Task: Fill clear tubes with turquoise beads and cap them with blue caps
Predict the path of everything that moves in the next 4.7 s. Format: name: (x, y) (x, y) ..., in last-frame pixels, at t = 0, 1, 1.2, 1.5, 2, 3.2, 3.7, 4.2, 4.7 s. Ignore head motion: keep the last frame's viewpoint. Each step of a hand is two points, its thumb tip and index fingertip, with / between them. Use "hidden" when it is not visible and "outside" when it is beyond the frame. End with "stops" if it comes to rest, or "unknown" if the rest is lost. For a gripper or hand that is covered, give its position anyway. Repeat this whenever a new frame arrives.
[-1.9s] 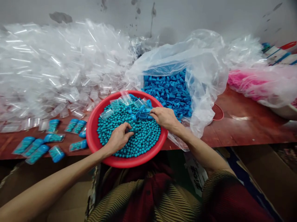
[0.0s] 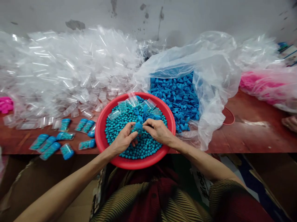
left hand: (141, 132)/(139, 126) (142, 133)/(139, 126) (142, 133)/(139, 126) (142, 132)/(140, 120) (142, 131)/(141, 126) (140, 130)/(138, 126) (138, 128)/(137, 126) (136, 128)/(135, 126) (141, 129)/(138, 122)
right hand: (142, 127)/(143, 130) (146, 132)/(142, 129) (146, 126)/(143, 113) (135, 147)/(134, 119) (133, 147)/(130, 122) (136, 116)/(138, 111) (147, 116)/(145, 116) (150, 126)/(145, 126) (141, 124)/(137, 126)

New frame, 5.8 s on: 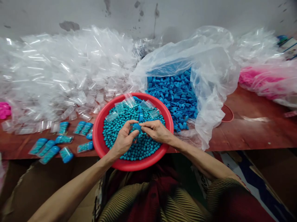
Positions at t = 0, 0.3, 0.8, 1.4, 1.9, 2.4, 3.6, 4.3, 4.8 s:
clear tube of turquoise beads: (135, 134) (133, 133) (132, 130) (133, 132) (133, 135) hidden (76, 141) stops
blue cap: (136, 127) (135, 126) (133, 123) (134, 127) (134, 128) (131, 129) (81, 143) stops
blue cap: hidden hidden hidden hidden hidden hidden (142, 112) (141, 123) (138, 125)
left hand: (141, 130)/(139, 123) (139, 129)/(137, 123) (138, 129)/(136, 117) (139, 130)/(137, 122) (139, 131)/(137, 122) (138, 130)/(136, 127) (137, 131)/(136, 128) (138, 129)/(138, 126) (138, 129)/(137, 128)
right hand: (141, 128)/(136, 129) (142, 129)/(137, 127) (132, 144)/(131, 117) (133, 140)/(132, 120) (135, 135)/(133, 127) (130, 146)/(131, 124) (143, 117)/(140, 117) (143, 124)/(142, 122) (142, 126)/(139, 123)

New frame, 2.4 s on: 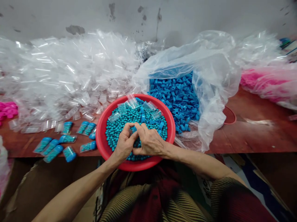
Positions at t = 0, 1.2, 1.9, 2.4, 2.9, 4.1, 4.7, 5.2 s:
blue cap: (134, 129) (85, 144) stops
clear tube of turquoise beads: hidden (138, 129) (139, 128) (138, 127) (138, 129) (137, 133) (136, 131) (109, 132)
blue cap: hidden (145, 113) (143, 124) (140, 126) (144, 127) (138, 127) (136, 125) (134, 131)
left hand: (140, 131)/(138, 128) (139, 132)/(138, 129) (140, 130)/(140, 127) (140, 130)/(140, 129) (140, 129)/(139, 127) (143, 129)/(140, 124) (142, 129)/(140, 118) (141, 131)/(140, 129)
right hand: (132, 146)/(133, 125) (145, 118)/(142, 118) (145, 125)/(144, 123) (145, 127)/(141, 124) (147, 129)/(143, 126) (145, 132)/(142, 130) (134, 146)/(133, 118) (132, 147)/(130, 123)

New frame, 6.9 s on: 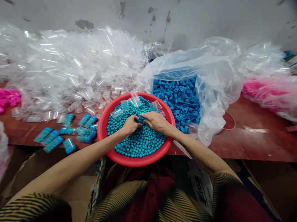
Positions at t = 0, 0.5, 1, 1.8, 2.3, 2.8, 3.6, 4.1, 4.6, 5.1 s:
clear tube of turquoise beads: (138, 121) (140, 121) (141, 122) (140, 125) (141, 122) (141, 128) stops
blue cap: (141, 118) (151, 117) (143, 117) (142, 119) (144, 117) (142, 122) stops
left hand: (142, 125)/(139, 122) (143, 123)/(140, 122) (145, 121)/(142, 116) (146, 124)/(143, 113) (146, 125)/(143, 112) (148, 126)/(146, 119) (145, 127)/(144, 117) stops
right hand: (145, 121)/(141, 116) (153, 119)/(149, 115) (147, 118)/(144, 118) (147, 119)/(146, 120) (149, 119)/(147, 120) (148, 124)/(145, 126) (135, 141)/(137, 112) (138, 139)/(138, 112) (147, 121)/(142, 118) (138, 138)/(139, 118)

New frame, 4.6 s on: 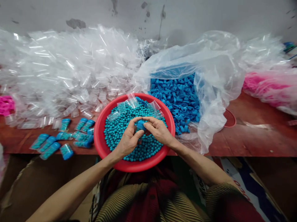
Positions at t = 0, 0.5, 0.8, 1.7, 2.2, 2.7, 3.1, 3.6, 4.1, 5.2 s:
clear tube of turquoise beads: (139, 131) (138, 130) (137, 132) (107, 134) (88, 135) stops
blue cap: (141, 125) (138, 124) (137, 125) hidden hidden (92, 138) stops
clear tube of turquoise beads: (122, 107) (122, 107) (122, 107) (122, 107) (122, 107) (130, 117) (138, 117) (141, 122) (140, 122) (135, 132)
blue cap: hidden hidden hidden hidden (159, 136) (159, 136) (159, 136) (154, 126) (144, 119) (137, 126)
clear plastic tube: (113, 116) (113, 116) (113, 116) (113, 116) (113, 116) (116, 119) (118, 122) (122, 126) stops
clear plastic tube: (157, 115) (157, 115) (157, 115) (157, 115) (155, 114) (145, 115) (141, 121) stops
right hand: (144, 123)/(139, 120) (136, 141)/(136, 120) (136, 141)/(136, 122) (150, 132)/(149, 130) (156, 116)/(155, 118) (148, 118)/(148, 117) (159, 129)/(160, 127) (154, 127)/(153, 122) (149, 121)/(144, 116) (146, 128)/(141, 123)

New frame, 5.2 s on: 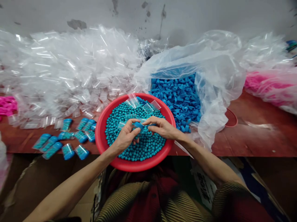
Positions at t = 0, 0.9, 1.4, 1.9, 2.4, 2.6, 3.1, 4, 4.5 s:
clear tube of turquoise beads: (136, 131) (136, 133) (74, 132) (67, 143) stops
blue cap: (138, 126) (135, 129) (80, 127) (72, 137) stops
clear plastic tube: (122, 125) (122, 125) (122, 125) (122, 124) (130, 131) (124, 130) (120, 129) (128, 127) (137, 130)
left hand: (144, 128)/(141, 123) (143, 130)/(141, 127) (84, 128)/(80, 121) (113, 125)/(114, 119) (135, 135)/(137, 132) (129, 134)/(129, 133) (126, 131)/(126, 128) (134, 128)/(132, 121) (137, 137)/(139, 130)
right hand: (147, 128)/(142, 123) (133, 146)/(131, 122) (140, 131)/(138, 127) (124, 127)/(122, 127) (137, 134)/(135, 136) (137, 125)/(134, 125) (134, 119)/(130, 116) (138, 122)/(137, 122) (146, 123)/(145, 126)

